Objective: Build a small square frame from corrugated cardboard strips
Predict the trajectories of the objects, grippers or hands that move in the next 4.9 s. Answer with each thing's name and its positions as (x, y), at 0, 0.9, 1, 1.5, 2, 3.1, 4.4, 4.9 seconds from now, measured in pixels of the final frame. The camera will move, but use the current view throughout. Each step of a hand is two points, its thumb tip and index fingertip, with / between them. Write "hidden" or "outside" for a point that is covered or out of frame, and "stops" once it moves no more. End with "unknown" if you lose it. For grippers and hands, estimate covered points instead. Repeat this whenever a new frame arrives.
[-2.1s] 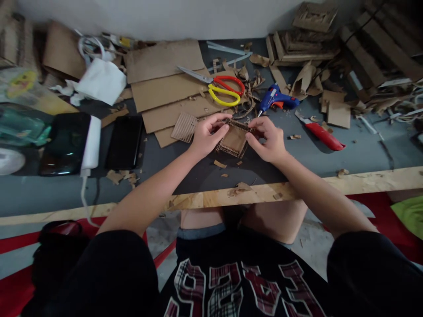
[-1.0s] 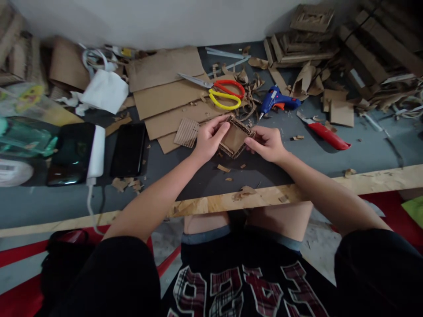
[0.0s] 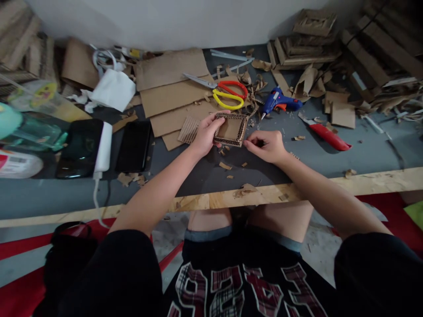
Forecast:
left hand: (224, 116)/(231, 113) (230, 127)/(230, 115) (229, 128)/(230, 115) (223, 123)/(219, 109) (221, 125)/(221, 110) (223, 128)/(224, 115) (219, 121)/(220, 112) (216, 118)/(218, 110)
right hand: (244, 143)/(249, 148) (247, 139)/(252, 147) (247, 139)/(254, 149) (239, 124)/(238, 119) (238, 129)/(235, 117) (239, 125)/(236, 122) (236, 129)/(235, 127) (234, 130)/(231, 127)

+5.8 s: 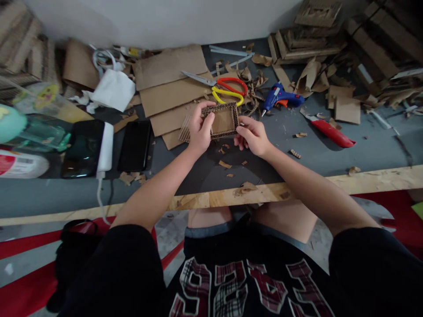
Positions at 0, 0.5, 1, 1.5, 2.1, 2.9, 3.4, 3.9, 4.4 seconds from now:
small square cardboard frame: (221, 121) (224, 121) (227, 122) (228, 122) (221, 115) (228, 137) stops
left hand: (213, 115)/(214, 106) (216, 120)/(216, 106) (218, 121)/(218, 108) (222, 125)/(220, 108) (213, 113)/(211, 104) (229, 126)/(230, 118) (228, 123)/(227, 118) (229, 127)/(231, 118) (215, 120)/(224, 114)
right hand: (236, 126)/(237, 132) (232, 127)/(237, 133) (234, 128)/(244, 134) (237, 122)/(245, 132) (237, 122)/(236, 124) (235, 121)/(233, 129) (234, 125)/(228, 126) stops

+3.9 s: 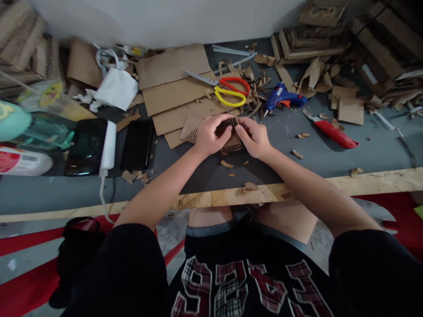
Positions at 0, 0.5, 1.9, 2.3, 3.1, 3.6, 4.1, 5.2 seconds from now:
small square cardboard frame: (231, 137) (230, 135) (232, 134) (231, 134) (230, 134) (230, 134) (234, 122) (235, 120)
left hand: (231, 127)/(234, 118) (218, 120)/(226, 114) (224, 115)/(224, 115) (216, 116)/(218, 120) (211, 112)/(215, 121) (219, 111)/(222, 112) (191, 105)/(199, 110) (206, 106)/(212, 113)
right hand: (237, 127)/(232, 126) (238, 123)/(232, 124) (240, 121)/(236, 125) (240, 121)/(236, 126) (239, 121)/(236, 126) (239, 121)/(235, 125) (249, 113)/(241, 113) (252, 111)/(242, 109)

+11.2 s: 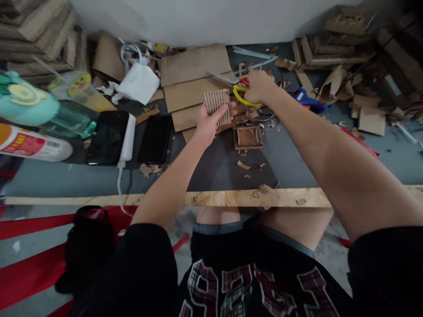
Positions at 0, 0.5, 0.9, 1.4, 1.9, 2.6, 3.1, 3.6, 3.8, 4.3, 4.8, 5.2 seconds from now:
ribbed corrugated cardboard piece: (217, 107) (226, 114) (226, 116) (227, 118) (228, 118) (227, 119) (227, 120) (231, 125) (232, 125) stops
scissors with red and yellow handles: (237, 85) (251, 104) (268, 129) (266, 132) (266, 131) (264, 132) (264, 130) (259, 130) (264, 121) (271, 131) (272, 130) (277, 131)
left hand: (229, 101)/(227, 92) (233, 101)/(234, 109) (235, 104)/(235, 112) (235, 109)/(235, 117) (237, 106)/(237, 117) (236, 111)/(235, 117) (235, 111)/(235, 118) (241, 116)/(240, 122) (242, 113)/(238, 121) (242, 117)/(241, 121) (242, 113)/(242, 119) (244, 114)/(243, 119)

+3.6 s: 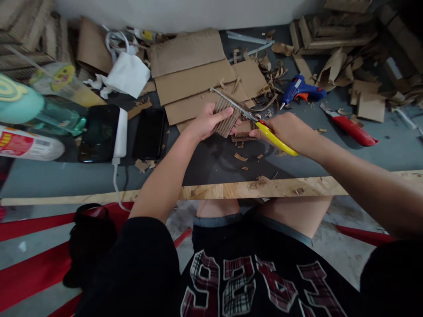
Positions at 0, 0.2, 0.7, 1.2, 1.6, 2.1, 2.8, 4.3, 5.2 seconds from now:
ribbed corrugated cardboard piece: (226, 116) (227, 116) (226, 114) (228, 112) (228, 113) (230, 118) (230, 119) (231, 122) (231, 123)
scissors with red and yellow handles: (254, 121) (260, 110) (267, 121) (268, 119) (273, 121) (272, 126) (271, 127) (265, 127) (265, 130)
left hand: (235, 106)/(235, 113) (236, 103)/(234, 112) (237, 106)/(236, 112) (237, 103)/(238, 109) (239, 103)/(238, 110) (242, 109)/(240, 114) (242, 110)/(240, 115) (243, 114)/(240, 120) (244, 119)/(240, 123)
right hand: (246, 130)/(270, 136) (250, 122)/(275, 130) (265, 133)/(277, 137) (263, 135)/(279, 134) (267, 139)/(285, 134) (267, 143)/(285, 141) (265, 137)/(286, 142) (259, 139)/(276, 145) (258, 144)/(281, 150)

